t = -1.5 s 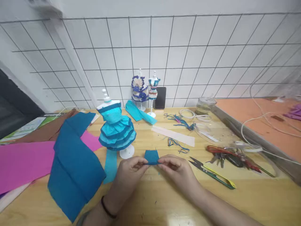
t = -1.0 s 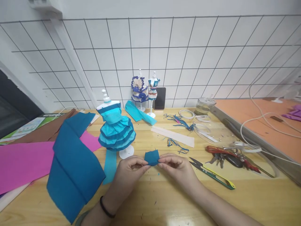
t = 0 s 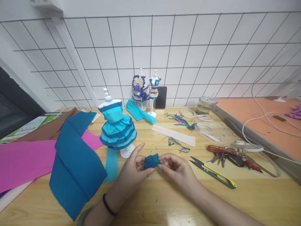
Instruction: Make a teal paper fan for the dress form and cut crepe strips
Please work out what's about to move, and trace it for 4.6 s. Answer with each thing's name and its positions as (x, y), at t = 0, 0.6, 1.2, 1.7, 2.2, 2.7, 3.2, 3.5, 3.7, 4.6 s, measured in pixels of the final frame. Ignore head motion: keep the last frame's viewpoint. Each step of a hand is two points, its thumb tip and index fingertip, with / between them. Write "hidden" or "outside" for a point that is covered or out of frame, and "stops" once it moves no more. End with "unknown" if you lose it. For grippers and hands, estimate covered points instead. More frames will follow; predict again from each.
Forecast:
left hand: (155, 168)/(144, 145) (155, 168)/(146, 147) (152, 166)/(143, 158) (150, 165)/(152, 163) (149, 166)/(151, 163) (150, 166)/(151, 163) (148, 167)/(150, 164) (147, 167)/(150, 167) (148, 166)/(149, 166) (150, 165)/(148, 165)
right hand: (158, 165)/(158, 162) (157, 168)/(163, 167) (159, 166)/(160, 170) (159, 166)/(155, 162) (159, 165)/(155, 164) (160, 164)/(156, 165) (159, 167)/(156, 165) (159, 166)/(157, 165) (159, 167)/(158, 166) (159, 164)/(160, 164)

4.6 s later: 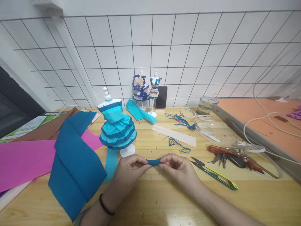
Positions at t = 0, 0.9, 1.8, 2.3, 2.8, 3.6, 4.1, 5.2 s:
small dark teal crepe paper piece: (154, 162) (153, 163) (154, 165) (153, 169) (155, 168) (154, 166) stops
left hand: (150, 165)/(148, 166) (149, 166)/(152, 164) (147, 168)/(150, 168) (153, 171)/(156, 172) (150, 170)/(153, 170) (149, 170)/(152, 172) (146, 166)/(149, 169) (154, 167)/(152, 166)
right hand: (159, 164)/(160, 164) (159, 166)/(156, 165) (161, 167)/(158, 166) (158, 173)/(154, 167) (158, 171)/(154, 167) (159, 168)/(154, 168) (159, 167)/(155, 167) (159, 169)/(156, 164)

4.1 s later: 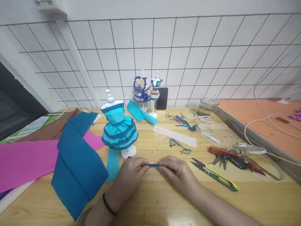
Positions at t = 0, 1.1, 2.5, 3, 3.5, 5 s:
small dark teal crepe paper piece: (154, 165) (154, 165) (153, 169) (154, 167) (157, 171) (163, 181)
yellow and green thread snips: (215, 175) (215, 175) (215, 175) (215, 175) (214, 174) (175, 188)
left hand: (147, 166)/(150, 169) (155, 168)/(153, 167) (154, 173)/(161, 170) (152, 171)/(161, 170) (154, 172)/(159, 170) (168, 185)/(169, 183)
right hand: (160, 167)/(156, 168) (160, 169)/(157, 165) (159, 172)/(156, 168) (160, 168)/(157, 164) (200, 167)/(197, 170) (171, 192)/(165, 178)

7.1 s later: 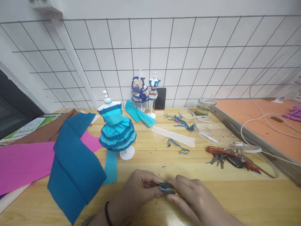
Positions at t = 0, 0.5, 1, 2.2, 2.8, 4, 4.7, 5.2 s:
small dark teal crepe paper piece: (162, 185) (162, 187) (162, 185) (163, 187) (162, 186) (165, 183) (160, 176) (161, 178)
yellow and green thread snips: (173, 191) (174, 191) (178, 190) (182, 180) (179, 191) (180, 190) (180, 178) (178, 185)
left hand: (169, 194)/(170, 191) (169, 193)/(170, 192) (168, 193)/(169, 190) (168, 195)/(169, 192) (165, 186)/(167, 183) (162, 184)/(170, 188) (166, 183)/(165, 180) (165, 182)/(164, 181)
right hand: (171, 195)/(166, 191) (172, 194)/(168, 194) (172, 193)/(171, 190) (175, 179)/(174, 180) (162, 197)/(161, 195) (171, 191)/(165, 194) (173, 175)/(170, 176) (171, 184)/(166, 185)

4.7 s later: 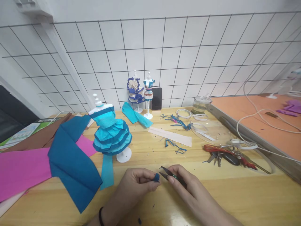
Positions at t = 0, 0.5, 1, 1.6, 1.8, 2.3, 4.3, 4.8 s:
small dark teal crepe paper piece: (156, 178) (157, 180) (159, 182) (158, 182) (158, 182) (159, 182) (174, 171) (183, 153)
yellow and green thread snips: (176, 179) (174, 187) (173, 188) (173, 189) (173, 189) (180, 168) (189, 156) (189, 156)
left hand: (162, 185)/(161, 182) (161, 184)/(160, 183) (163, 188)/(162, 187) (165, 189)/(163, 189) (165, 190)/(163, 189) (164, 187)/(161, 182) outside unknown
right hand: (169, 177)/(166, 177) (167, 187)/(162, 187) (166, 190)/(160, 192) (166, 190)/(162, 194) (166, 190)/(163, 195) (176, 169)/(173, 164) (183, 167)/(178, 162) (192, 152)/(189, 149)

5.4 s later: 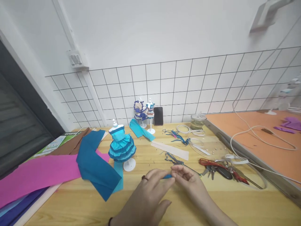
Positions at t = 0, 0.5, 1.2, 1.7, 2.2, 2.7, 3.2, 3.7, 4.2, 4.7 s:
small dark teal crepe paper piece: (168, 176) (164, 182) (161, 180) (163, 182) (163, 181) (166, 180) (166, 180) (165, 178) (165, 180) (173, 189)
left hand: (168, 203)/(178, 180) (166, 185)/(170, 180) (164, 186)/(165, 177) (164, 188)/(167, 179) (167, 188)/(167, 180) (165, 183)/(168, 183) (163, 189)/(164, 178) (158, 183)/(162, 183) (157, 184)/(162, 185) (161, 191)/(168, 193)
right hand: (173, 173)/(172, 170) (170, 174)/(167, 174) (166, 180)/(164, 179) (164, 184)/(164, 180) (164, 184)/(164, 180) (165, 181)/(164, 180) (167, 178)/(166, 178) (167, 179)/(166, 177) (169, 176)/(167, 175) (168, 176)/(168, 178)

